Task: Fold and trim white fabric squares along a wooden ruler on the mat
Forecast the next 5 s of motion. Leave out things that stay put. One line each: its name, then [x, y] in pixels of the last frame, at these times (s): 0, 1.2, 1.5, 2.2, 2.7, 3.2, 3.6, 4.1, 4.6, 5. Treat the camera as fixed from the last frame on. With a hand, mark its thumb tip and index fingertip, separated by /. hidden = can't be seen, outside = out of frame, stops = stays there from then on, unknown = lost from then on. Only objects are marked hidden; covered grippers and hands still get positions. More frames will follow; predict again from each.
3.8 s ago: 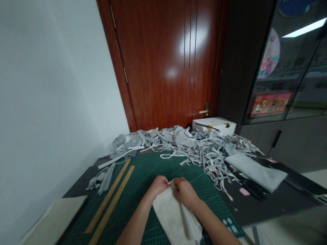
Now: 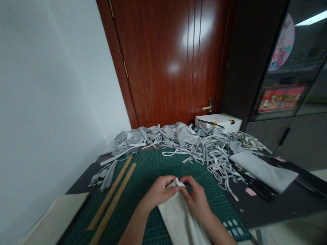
white fabric square: [180, 216] [172, 221] [172, 219] [174, 213] [174, 217] [176, 221] [175, 221] [174, 220] stops
left hand: [181, 189]/[181, 188] [176, 181]/[176, 186] [176, 178]/[175, 182] [170, 172]/[173, 174] [175, 198]/[179, 187] [175, 195]/[180, 181] [180, 192]/[182, 180] stops
right hand: [182, 187]/[180, 185] [182, 201]/[178, 205] [178, 197]/[176, 199] [181, 199]/[180, 200] [181, 196]/[179, 191] [185, 206]/[182, 196] [190, 203]/[186, 202] [188, 193]/[183, 195] [187, 191]/[183, 192] [187, 192]/[182, 192]

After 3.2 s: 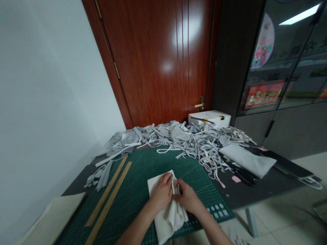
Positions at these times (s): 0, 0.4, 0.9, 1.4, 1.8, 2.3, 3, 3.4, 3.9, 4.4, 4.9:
right hand: [178, 197]/[175, 188] [182, 194]/[178, 194] [180, 185]/[176, 187] [179, 184]/[175, 185] [179, 185]/[175, 185] [180, 187]/[171, 184] [180, 189]/[170, 189] [179, 191]/[172, 192] [175, 182]/[175, 182] [174, 182]/[174, 185] [175, 186]/[173, 182]

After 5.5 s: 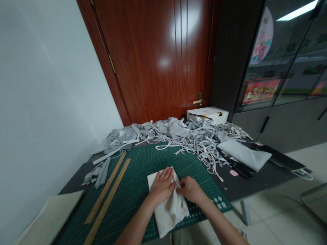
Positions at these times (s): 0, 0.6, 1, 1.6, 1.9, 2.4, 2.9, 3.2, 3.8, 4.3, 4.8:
left hand: [174, 183]/[173, 170] [179, 184]/[174, 170] [176, 186]/[174, 170] [177, 188]/[174, 170] [180, 187]/[174, 169] [171, 181]/[174, 170] [176, 184]/[177, 170] [180, 186]/[177, 170] [180, 186]/[175, 169] [180, 186]/[176, 169] [177, 181]/[175, 168]
right hand: [180, 190]/[181, 191] [182, 198]/[180, 187] [180, 186]/[176, 183] [173, 184]/[175, 179] [176, 181]/[177, 182] [178, 183]/[176, 187] [182, 195]/[177, 192] [185, 197]/[181, 196] [187, 229]/[177, 204] [188, 201]/[180, 203] [182, 208]/[176, 200]

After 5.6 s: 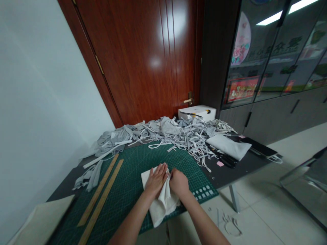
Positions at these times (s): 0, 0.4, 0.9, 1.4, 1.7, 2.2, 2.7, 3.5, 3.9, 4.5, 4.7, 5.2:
left hand: [167, 175]/[169, 165] [167, 174]/[168, 165] [168, 176]/[168, 166] [171, 178]/[168, 166] [171, 178]/[168, 165] [169, 178]/[168, 165] [170, 177]/[166, 167] [167, 180]/[171, 174] [166, 180]/[172, 171] [167, 180]/[171, 169] [167, 181]/[171, 169] [169, 181]/[172, 169]
right hand: [172, 175]/[171, 177] [171, 173]/[170, 172] [175, 177]/[171, 179] [176, 191]/[174, 184] [181, 199]/[177, 197] [185, 200]/[180, 194] [187, 199]/[184, 201] [177, 185]/[178, 191] [170, 188]/[168, 179] [173, 187]/[170, 192] [174, 194]/[171, 192] [179, 192]/[173, 188]

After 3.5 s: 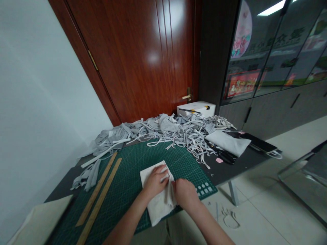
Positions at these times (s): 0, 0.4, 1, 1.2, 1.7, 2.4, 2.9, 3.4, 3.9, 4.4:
right hand: [175, 183]/[176, 189] [168, 186]/[167, 177] [172, 186]/[169, 191] [172, 193]/[169, 190] [177, 190]/[171, 186] [176, 189]/[167, 185] [179, 192]/[175, 186] [175, 186]/[172, 177] [176, 187]/[168, 182] [173, 187]/[166, 180]

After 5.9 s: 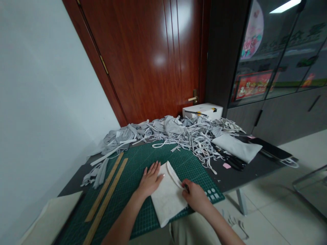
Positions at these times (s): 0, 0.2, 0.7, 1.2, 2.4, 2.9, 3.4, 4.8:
white fabric square: [168, 193] [168, 193] [171, 182] [166, 184] [162, 182] [163, 181] [163, 176] [163, 186]
left hand: [162, 175]/[160, 164] [155, 176]/[153, 170] [153, 168]/[154, 166] [156, 182]/[153, 174] [174, 187]/[174, 192] [167, 181]/[169, 181] [172, 180]/[170, 180] unknown
right hand: [186, 193]/[182, 189] [185, 192]/[184, 178] [183, 175]/[183, 177] [181, 183]/[180, 179] [174, 177]/[174, 175] [171, 188]/[169, 179] [171, 178]/[168, 177] [188, 183]/[183, 184]

